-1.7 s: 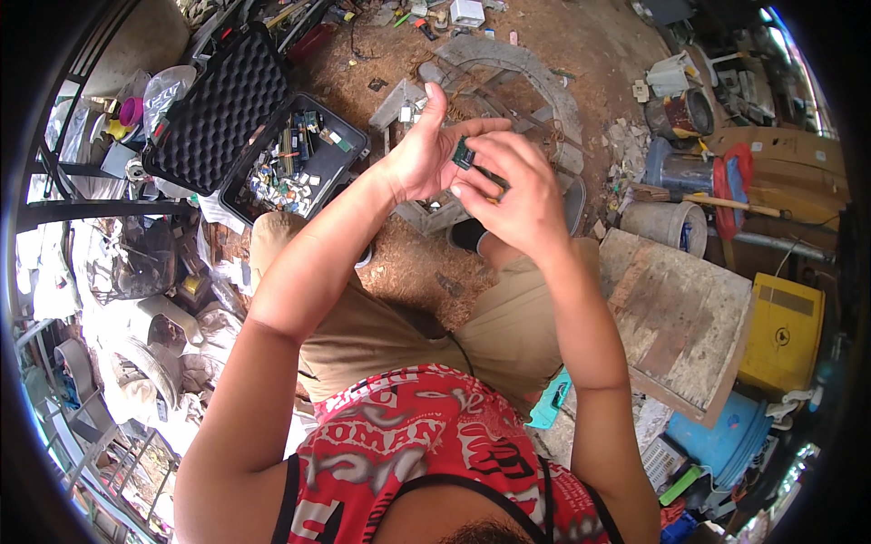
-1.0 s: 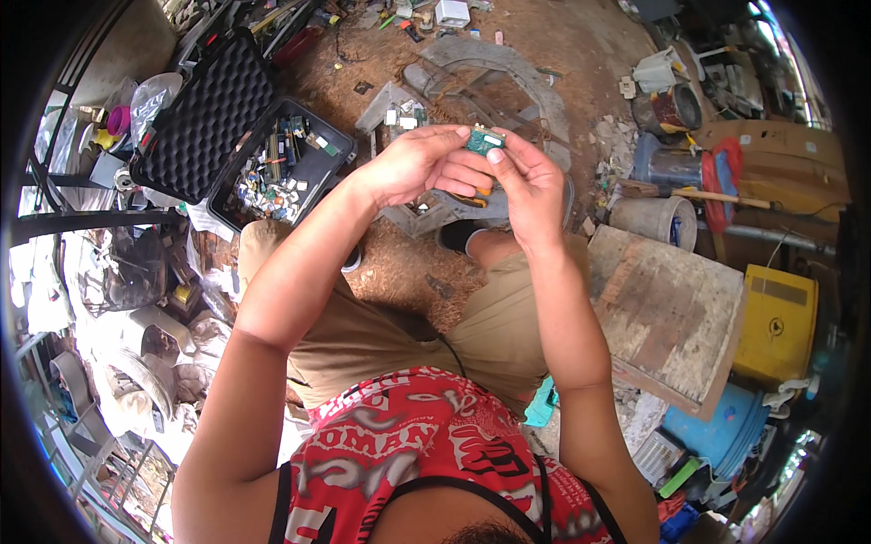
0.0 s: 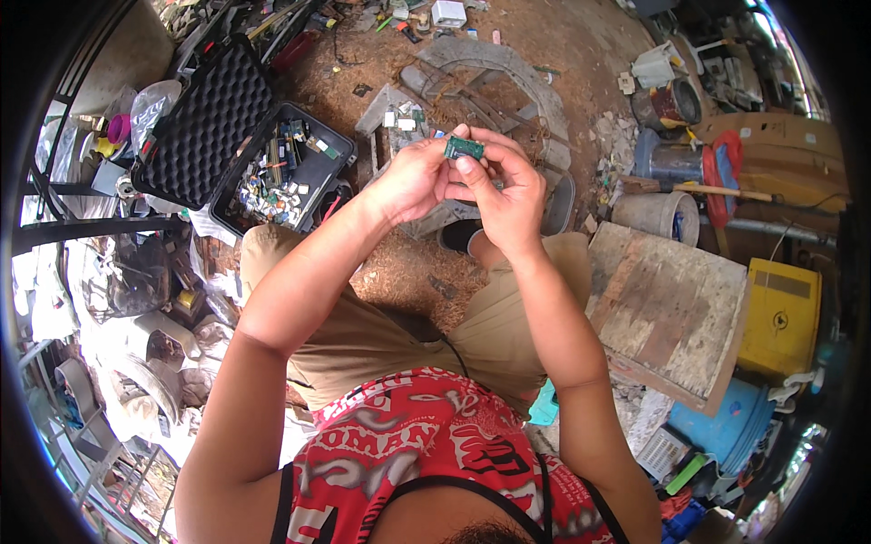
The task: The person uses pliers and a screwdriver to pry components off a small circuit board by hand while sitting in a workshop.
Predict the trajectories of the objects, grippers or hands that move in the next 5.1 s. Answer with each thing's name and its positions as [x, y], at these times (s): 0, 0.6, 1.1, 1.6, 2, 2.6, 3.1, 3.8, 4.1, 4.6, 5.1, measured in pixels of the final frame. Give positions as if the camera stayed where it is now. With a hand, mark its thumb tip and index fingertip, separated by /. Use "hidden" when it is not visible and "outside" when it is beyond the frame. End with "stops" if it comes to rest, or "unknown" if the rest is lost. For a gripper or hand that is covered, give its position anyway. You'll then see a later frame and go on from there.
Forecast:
small green circuit board: [464, 148] [593, 163] hidden hidden hidden hidden hidden hidden hidden hidden hidden
yellow and black screwdriver: hidden [510, 185] [510, 185] [510, 185] [510, 185] [510, 185] [510, 185] [510, 185] [510, 185] [541, 173] [457, 124]
small blue circuit board: hidden hidden hidden hidden hidden hidden hidden [448, 144] [444, 145] [408, 149] [410, 156]
left hand: [454, 130]/[481, 146] [345, 67]/[365, 69] [371, 91]/[384, 94] [367, 120]/[361, 111] [400, 129]/[393, 112] [397, 137]/[398, 120] [399, 136]/[399, 117] [438, 149]/[443, 134] [431, 148]/[431, 137] [408, 152]/[409, 144] [405, 159]/[404, 152]
right hand: [466, 158]/[475, 137] [590, 171]/[589, 163] [576, 223]/[579, 219] [496, 138]/[494, 117] [446, 139]/[443, 122] [422, 124]/[416, 110] [435, 121]/[428, 114] [461, 146]/[462, 135] [513, 151]/[523, 122] [550, 177]/[551, 162] [455, 127]/[465, 102]

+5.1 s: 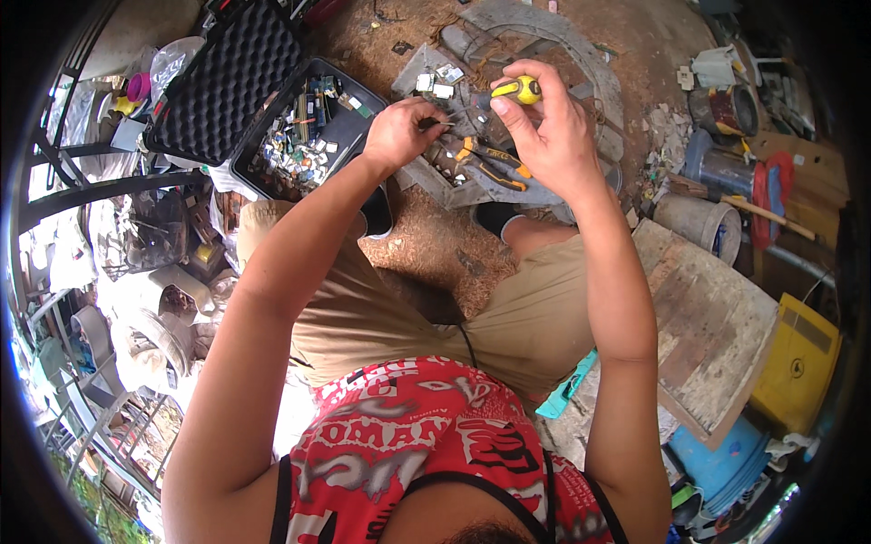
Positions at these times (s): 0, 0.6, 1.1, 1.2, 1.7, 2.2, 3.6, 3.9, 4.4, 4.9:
yellow and black screwdriver: [501, 97] [490, 96] [493, 90] [489, 86] [490, 82] [490, 94] [495, 95] [487, 91] [485, 70] [479, 83]
left hand: [440, 127]/[440, 119] [441, 128]/[442, 119] [442, 128]/[442, 118] [442, 127]/[441, 118] [445, 127]/[445, 118] [444, 127]/[445, 118] [445, 127]/[445, 117] [446, 128]/[447, 117] [455, 123]/[450, 114] [456, 118]/[444, 112]
right hand: [499, 100]/[513, 71] [486, 99]/[500, 68] [497, 94]/[500, 53] [493, 92]/[495, 49] [493, 87]/[500, 38] [502, 102]/[496, 54] [514, 103]/[501, 56] [505, 103]/[487, 56] [479, 80]/[473, 32] [460, 97]/[514, 3]

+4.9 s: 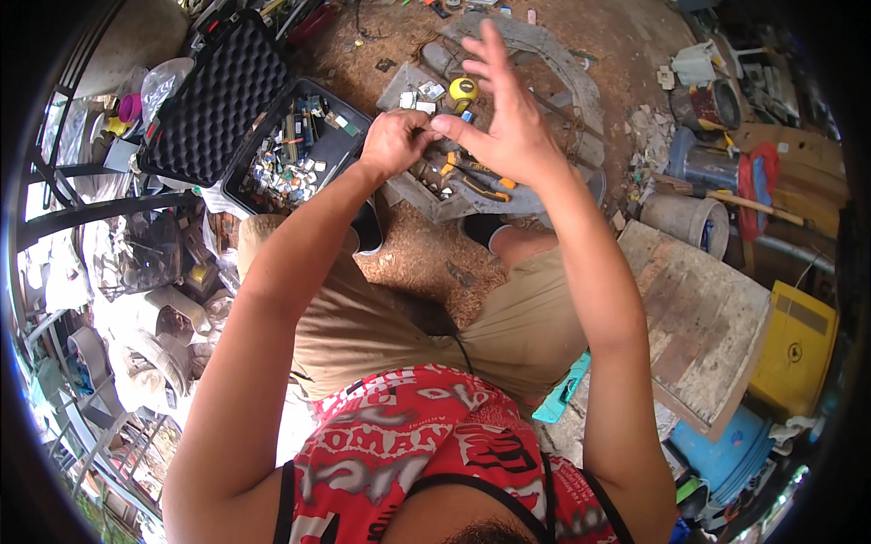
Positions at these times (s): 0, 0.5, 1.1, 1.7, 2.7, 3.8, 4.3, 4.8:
orange and black pliers: [472, 173] [472, 173] [472, 173] [468, 176] [549, 82] [484, 184] stops
yellow and black screwdriver: [460, 99] [453, 102] [449, 98] [445, 103] [445, 108] [506, 104] [487, 116] [507, 123]
small blue circuit board: [438, 135] [441, 135] [441, 136] hidden hidden hidden hidden [402, 87]
left hand: [439, 134]/[428, 129] [440, 136]/[430, 129] [438, 140]/[431, 132] [440, 138]/[430, 133] [441, 137]/[430, 132] [448, 126]/[444, 121] [448, 130]/[443, 119] [427, 96]/[422, 79]
right hand: [441, 116]/[488, 22] [447, 112]/[443, 68] [443, 111]/[437, 54] [469, 208]/[478, 148] [531, 116]/[575, 33] [506, 183]/[529, 143] [395, 407]/[383, 370] [517, 141]/[516, 110]

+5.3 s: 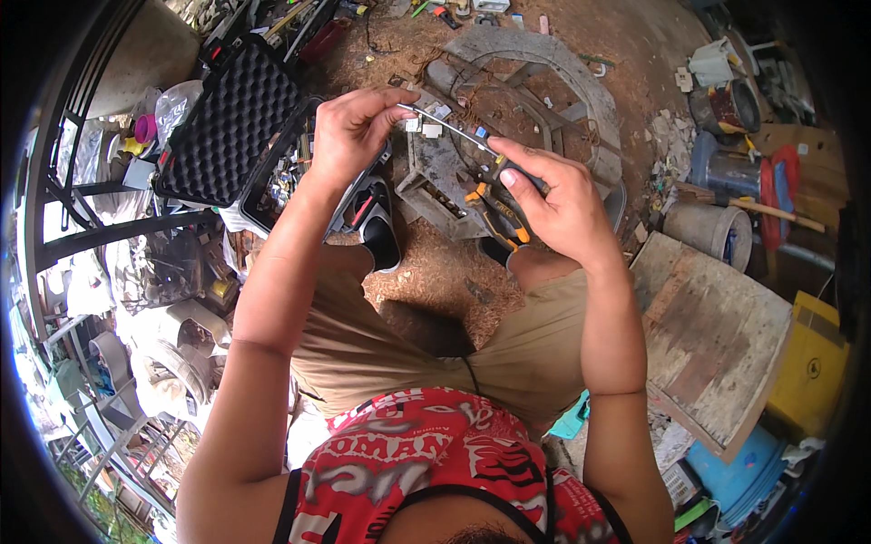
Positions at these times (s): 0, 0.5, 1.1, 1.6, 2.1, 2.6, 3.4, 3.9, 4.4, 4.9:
yellow and black screwdriver: [505, 160] [519, 161] [504, 166] [508, 155] [499, 148] [493, 140] [516, 142] [502, 128] [558, 105] [507, 130]
small blue circuit board: [406, 109] [410, 115] [417, 111] [427, 125] [419, 104] [424, 92] [433, 111] [470, 136] [478, 145] [484, 140]
left hand: [403, 109]/[406, 96] [416, 123]/[421, 106] [414, 113]/[417, 99] [423, 128]/[431, 114] [429, 119]/[431, 92] [433, 98]/[433, 71] [429, 124]/[435, 102] [469, 144]/[484, 124] [477, 162]/[490, 130] [481, 152]/[489, 109]
right hand: [507, 173]/[496, 136] [521, 172]/[504, 145] [505, 175]/[489, 146] [525, 167]/[498, 138] [512, 167]/[491, 136] [509, 160]/[487, 127] [529, 156]/[509, 133] [474, 143]/[482, 122] [534, 108]/[538, 103] [477, 142]/[483, 135]

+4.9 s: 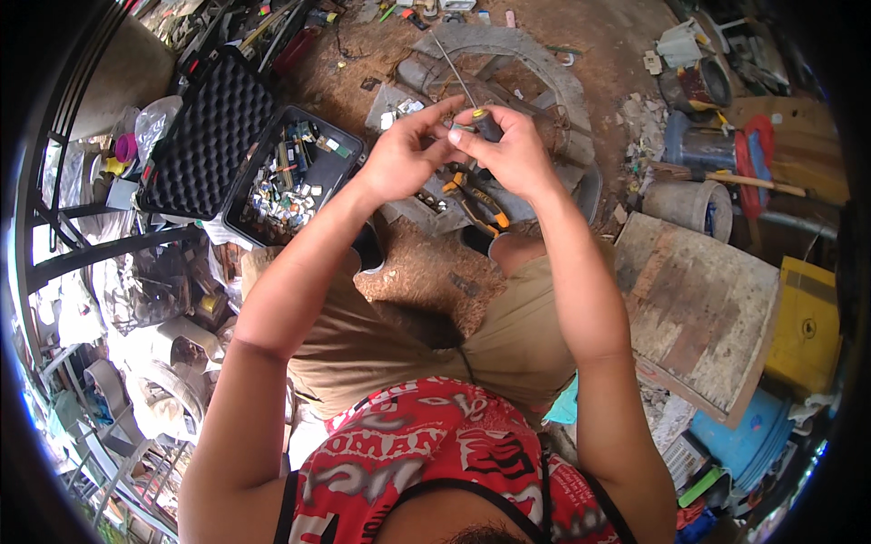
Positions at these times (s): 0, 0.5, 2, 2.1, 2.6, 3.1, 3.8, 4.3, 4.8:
yellow and black screwdriver: [482, 118] [661, 176] [487, 114] [488, 115] [487, 118] [493, 115] [503, 125] [489, 165] [491, 159]
small circuit board with white label: hidden hidden [446, 123] [444, 126] [444, 128] [441, 132] [415, 98] [410, 92] [406, 88]
left hand: [458, 141]/[463, 100] [376, 110]/[368, 93] [443, 133]/[441, 109] [440, 135]/[439, 116] [438, 137]/[437, 122] [437, 124]/[444, 111] [379, 93]/[415, 78] [376, 87]/[413, 73] [378, 86]/[409, 67]
right hand: [453, 132]/[459, 125] [645, 161]/[646, 163] [461, 126]/[463, 109] [460, 128]/[463, 110] [459, 128]/[463, 108] [459, 127]/[465, 111] [488, 127]/[487, 89] [496, 185]/[475, 144] [499, 179]/[471, 136]

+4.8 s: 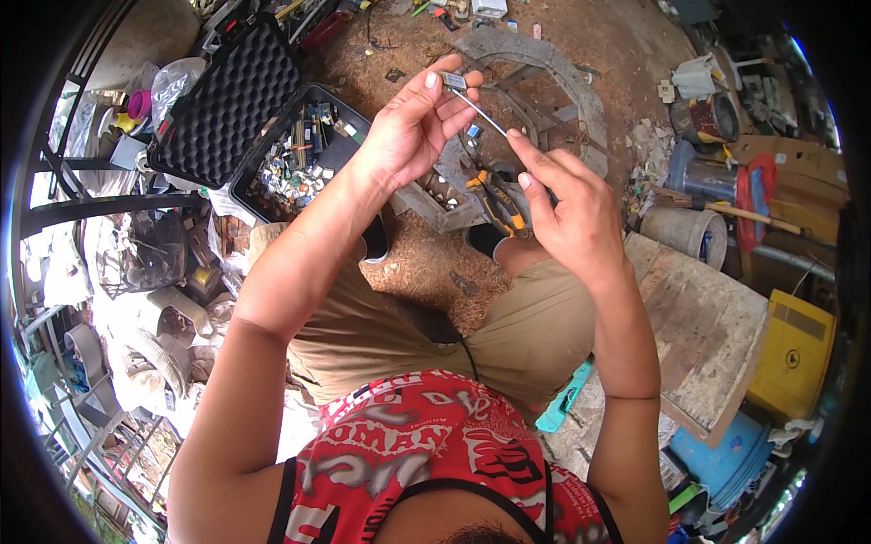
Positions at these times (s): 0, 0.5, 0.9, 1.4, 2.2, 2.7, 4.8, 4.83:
yellow and black screwdriver: [529, 158] [519, 158] [539, 168] [498, 113] [526, 119] [526, 122] [465, 122] [461, 123]
small circuit board with white label: [453, 80] [450, 82] [447, 83] [469, 122] [454, 146] [451, 146] stops
left hand: [428, 74]/[457, 61] [427, 73]/[454, 66] [419, 70]/[458, 72] [450, 109]/[475, 110] [446, 150]/[445, 138] [448, 152]/[442, 141] [446, 156]/[436, 148] [446, 156]/[435, 149]
right hand: [533, 178]/[515, 133] [520, 182]/[507, 135] [529, 171]/[531, 127] [482, 126]/[496, 93] [524, 142]/[526, 101] [525, 129]/[546, 92] [458, 134]/[465, 89] [455, 136]/[465, 87]

